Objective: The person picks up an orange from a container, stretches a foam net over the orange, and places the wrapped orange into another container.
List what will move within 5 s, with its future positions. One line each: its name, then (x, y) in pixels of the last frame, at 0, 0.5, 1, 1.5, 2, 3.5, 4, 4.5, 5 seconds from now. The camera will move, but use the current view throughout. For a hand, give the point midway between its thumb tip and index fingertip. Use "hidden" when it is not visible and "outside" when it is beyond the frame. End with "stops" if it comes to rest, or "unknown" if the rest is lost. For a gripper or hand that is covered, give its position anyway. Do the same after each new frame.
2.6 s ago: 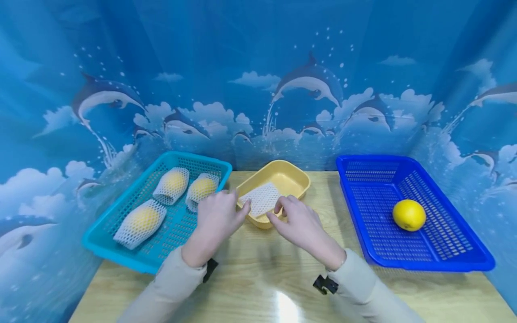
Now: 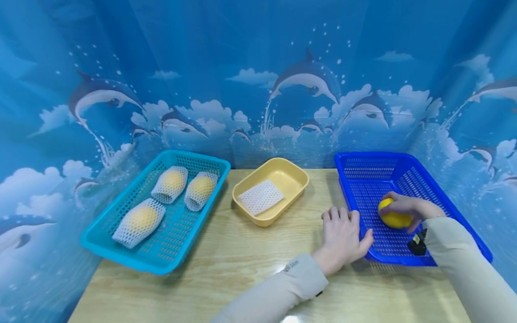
orange: (395, 214) (384, 214) (376, 212) (376, 204) (373, 195) (297, 249) (287, 262) (284, 264) (279, 260)
left hand: (362, 224) (360, 226) (361, 228) (364, 239) (362, 248) (294, 263) (288, 261) (292, 264) (286, 258)
right hand: (383, 206) (374, 213) (366, 211) (366, 203) (362, 191) (287, 246) (281, 249) (283, 245) (286, 244)

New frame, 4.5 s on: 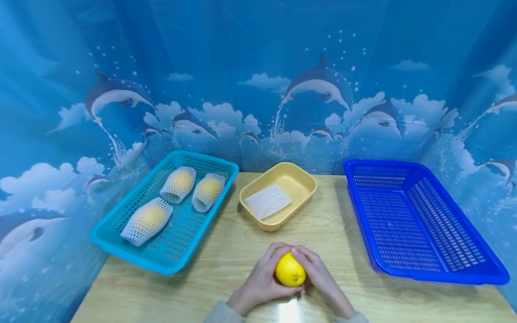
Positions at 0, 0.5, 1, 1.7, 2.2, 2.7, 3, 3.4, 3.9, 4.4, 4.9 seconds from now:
white foam net sleeve: (267, 202) (267, 202) (267, 202) (267, 202) (267, 202) (267, 202) (267, 202) (267, 202) (263, 203) (262, 200) (265, 191)
left hand: (299, 270) (292, 265) stops
right hand: (289, 251) (292, 250) (292, 250) (296, 247) (294, 230) (286, 209) (279, 203) (269, 203) (269, 208) (270, 200) (276, 190)

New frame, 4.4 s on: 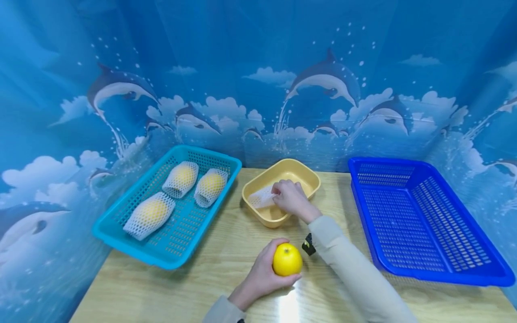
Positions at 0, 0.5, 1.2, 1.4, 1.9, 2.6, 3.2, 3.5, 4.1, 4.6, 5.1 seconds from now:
white foam net sleeve: (265, 197) (269, 188) (279, 184) (281, 191) (285, 209) (280, 222) (283, 236) (283, 238) (285, 239) (285, 241) (281, 243)
left hand: (294, 259) (294, 259) (292, 257) (286, 250) (274, 241) (269, 222) (265, 224) (265, 226) (262, 219) (261, 220) (258, 222)
right hand: (273, 197) (279, 187) (291, 184) (294, 191) (297, 211) (292, 227) (290, 233) (296, 226) (293, 213) (288, 216) (296, 223)

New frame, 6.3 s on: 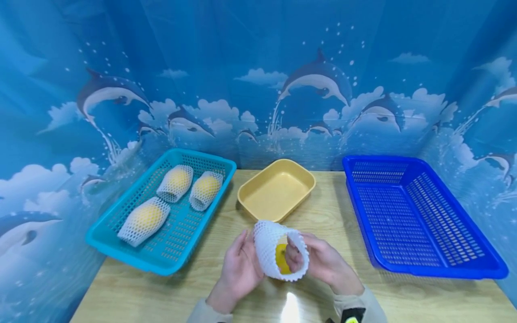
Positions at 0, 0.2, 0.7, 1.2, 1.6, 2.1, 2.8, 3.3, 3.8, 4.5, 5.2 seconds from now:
white foam net sleeve: (279, 250) (278, 252) (280, 255) (282, 254) (282, 258) (282, 264) (284, 264) (286, 262) (287, 260) (285, 259) (283, 257)
left hand: (253, 228) (254, 227) (261, 241) (259, 240) (257, 243) (264, 248) (261, 242) (286, 254) (292, 261) (291, 260) (288, 258)
right hand: (295, 244) (297, 236) (298, 230) (301, 237) (299, 244) (295, 247) (294, 248) (293, 248) (295, 244) (290, 252) (285, 255)

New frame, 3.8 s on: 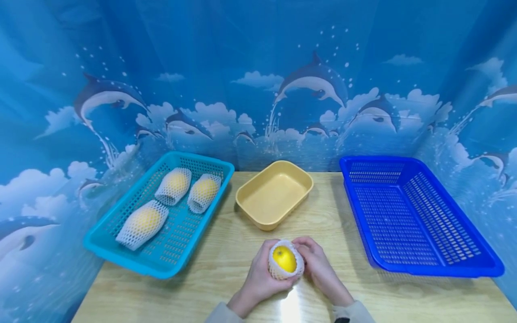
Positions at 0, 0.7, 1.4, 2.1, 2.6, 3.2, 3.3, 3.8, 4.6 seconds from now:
white foam net sleeve: (285, 261) (284, 260) (281, 258) (277, 257) (280, 257) stops
left hand: (290, 262) (289, 261) (286, 259) (277, 249) (279, 251) stops
right hand: (293, 245) (288, 253) (283, 256) (283, 257) (287, 251) (290, 248) (290, 248) (290, 247) (288, 251)

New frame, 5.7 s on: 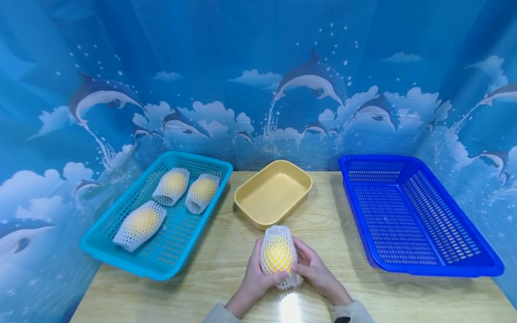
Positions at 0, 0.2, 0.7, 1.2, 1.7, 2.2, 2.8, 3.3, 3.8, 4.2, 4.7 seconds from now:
orange: (278, 257) (278, 257) (279, 255) (279, 252) (280, 251) (284, 249) (285, 249) (284, 248) (281, 250) (279, 251) (276, 250)
left hand: (281, 253) (281, 253) (282, 252) (275, 248) (275, 244) (272, 244) (274, 245) (273, 245) (277, 246) (278, 247) (274, 241)
right hand: (287, 250) (285, 251) (286, 250) (292, 243) (292, 244) (297, 241) (298, 241) (295, 241) (291, 243) stops

